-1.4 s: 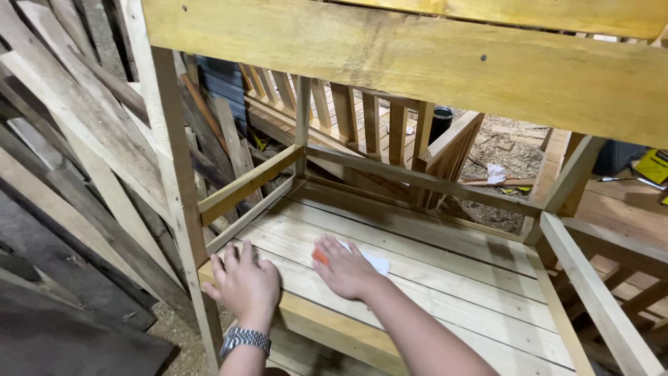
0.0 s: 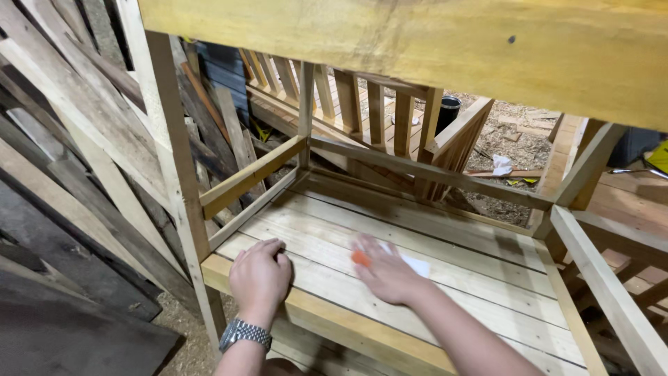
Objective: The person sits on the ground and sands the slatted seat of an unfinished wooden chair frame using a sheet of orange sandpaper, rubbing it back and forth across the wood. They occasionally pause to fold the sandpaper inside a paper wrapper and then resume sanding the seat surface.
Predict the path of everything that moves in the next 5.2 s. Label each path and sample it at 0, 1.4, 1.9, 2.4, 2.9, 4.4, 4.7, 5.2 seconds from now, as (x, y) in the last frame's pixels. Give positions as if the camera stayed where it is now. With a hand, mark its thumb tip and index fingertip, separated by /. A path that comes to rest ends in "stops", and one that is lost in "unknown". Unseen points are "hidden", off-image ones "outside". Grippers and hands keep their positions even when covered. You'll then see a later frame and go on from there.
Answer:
left hand: (281, 253)/(282, 244) (279, 252)/(280, 246) (314, 260)/(318, 256) (331, 272)/(336, 270) (331, 276)/(341, 272) (336, 280)/(334, 276) (338, 271)/(334, 272) (333, 274)/(334, 270)
right hand: (355, 267)/(352, 241) (377, 287)/(372, 270) (373, 273)/(362, 263) (371, 276)/(360, 266) stops

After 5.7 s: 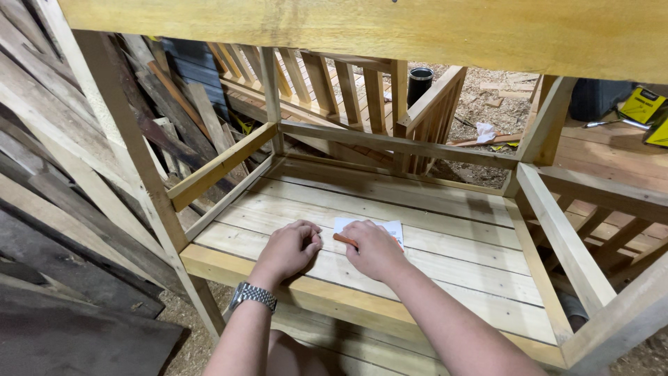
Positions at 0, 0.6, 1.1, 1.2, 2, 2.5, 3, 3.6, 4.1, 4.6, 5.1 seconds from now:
orange sandpaper with white backing: (369, 233) (372, 235) (378, 248) (377, 250) (348, 251) (358, 247) (374, 254) (349, 246) (355, 255) (339, 245) (342, 242)
left hand: (317, 242)/(314, 245) (316, 246)/(316, 247) (312, 246)/(311, 240) (313, 241)/(312, 238) (285, 220)/(286, 221) (298, 227)/(303, 221) (311, 242)/(310, 240) (308, 239)/(304, 240) (307, 241)/(305, 242) (272, 229)/(270, 228) (278, 228)/(274, 229)
right hand: (351, 246)/(341, 239) (347, 249)/(340, 232) (348, 270)/(343, 244) (346, 274)/(342, 247) (311, 273)/(315, 243) (322, 265)/(325, 237) (337, 273)/(340, 242) (311, 264)/(317, 234) (310, 272)/(317, 242) (301, 264)/(306, 235) (313, 261)/(306, 239)

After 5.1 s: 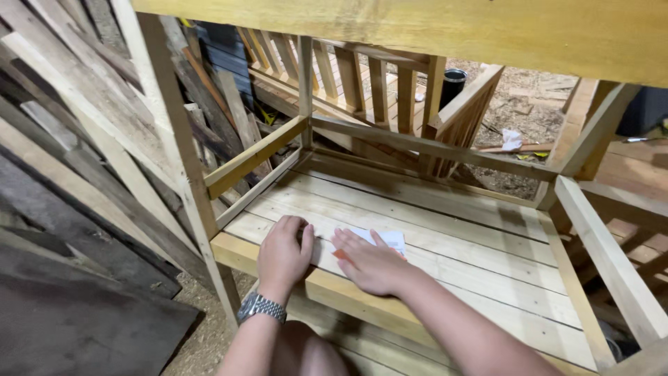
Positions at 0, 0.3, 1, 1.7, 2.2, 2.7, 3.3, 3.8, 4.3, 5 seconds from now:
orange sandpaper with white backing: (372, 244) (367, 239) (393, 252) (392, 254) (392, 253) (391, 252) (390, 252) (389, 249) (357, 235) (392, 256)
left hand: (311, 226)/(306, 226) (313, 227)/(306, 225) (336, 246)/(330, 243) (328, 238)/(326, 237) (334, 243)/(332, 242) (327, 243)/(329, 240) (328, 240)/(327, 233) (298, 224)/(293, 225) (289, 223)/(289, 223) (305, 230)/(303, 224)
right hand: (342, 262)/(334, 238) (343, 254)/(333, 235) (369, 268)/(359, 250) (368, 266)/(358, 249) (367, 266)/(357, 250) (365, 268)/(358, 248) (364, 263)/(358, 244) (361, 262)/(359, 241) (325, 255)/(324, 227) (375, 278)/(358, 252)

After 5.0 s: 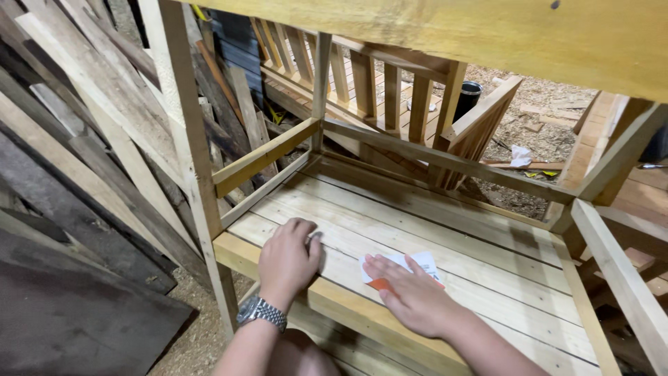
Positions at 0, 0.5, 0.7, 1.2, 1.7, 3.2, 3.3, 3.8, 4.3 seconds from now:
orange sandpaper with white backing: (403, 270) (380, 252) (383, 252) (382, 263) (378, 255) (382, 265) (378, 255) (381, 267) (380, 262)
left hand: (315, 237)/(313, 230) (334, 252)/(331, 247) (335, 250)/(333, 247) stops
right hand: (384, 292)/(367, 263) (353, 268)/(349, 238) (355, 268)/(350, 239) (347, 271)/(346, 243) stops

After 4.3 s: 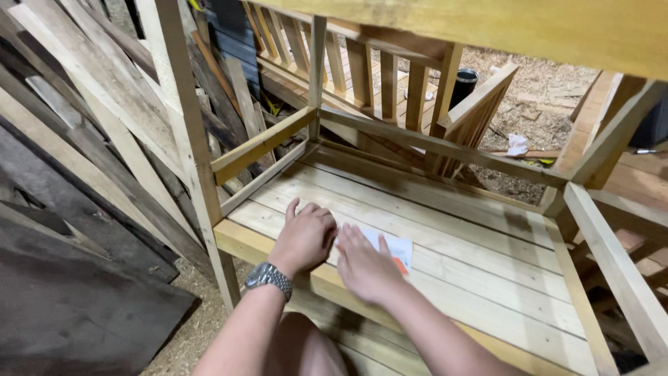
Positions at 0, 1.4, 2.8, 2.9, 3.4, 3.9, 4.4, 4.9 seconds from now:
orange sandpaper with white backing: (378, 248) (374, 239) (375, 246) (374, 249) (395, 256) (375, 251) (365, 250) (373, 251)
left hand: (331, 233)/(330, 233) (328, 231)/(328, 233) (327, 230)/(326, 229) (328, 229)/(326, 226) (302, 204)/(292, 191) (279, 202)/(279, 198) (271, 203)/(275, 199) (243, 222)/(215, 234)
right hand: (344, 255)/(344, 229) (343, 249)/(343, 223) (340, 254)/(340, 230) (338, 256)/(337, 231) (361, 268)/(358, 235) (340, 272)/(335, 241) (333, 270)/(324, 240) (339, 267)/(332, 239)

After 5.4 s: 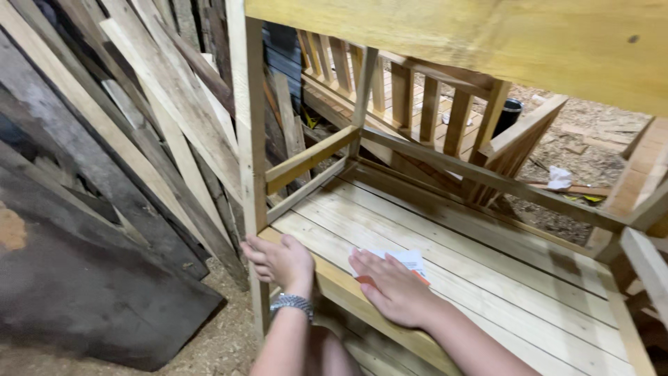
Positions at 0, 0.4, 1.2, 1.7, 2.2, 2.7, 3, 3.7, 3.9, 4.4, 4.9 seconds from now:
orange sandpaper with white backing: (395, 268) (364, 245) (356, 237) (342, 236) (343, 241) (331, 236) (326, 230) (332, 240) (316, 226) stops
left hand: (284, 236)/(243, 237) (282, 239)/(247, 229) (285, 234)/(246, 224) stops
right hand: (360, 282)/(350, 254) (330, 263)/(325, 236) (319, 250)/(320, 225) (312, 254)/(304, 230) (319, 261)/(308, 237) (297, 251)/(296, 225) (293, 247)/(289, 226) (308, 262)/(298, 232) (294, 245)/(283, 224) stops

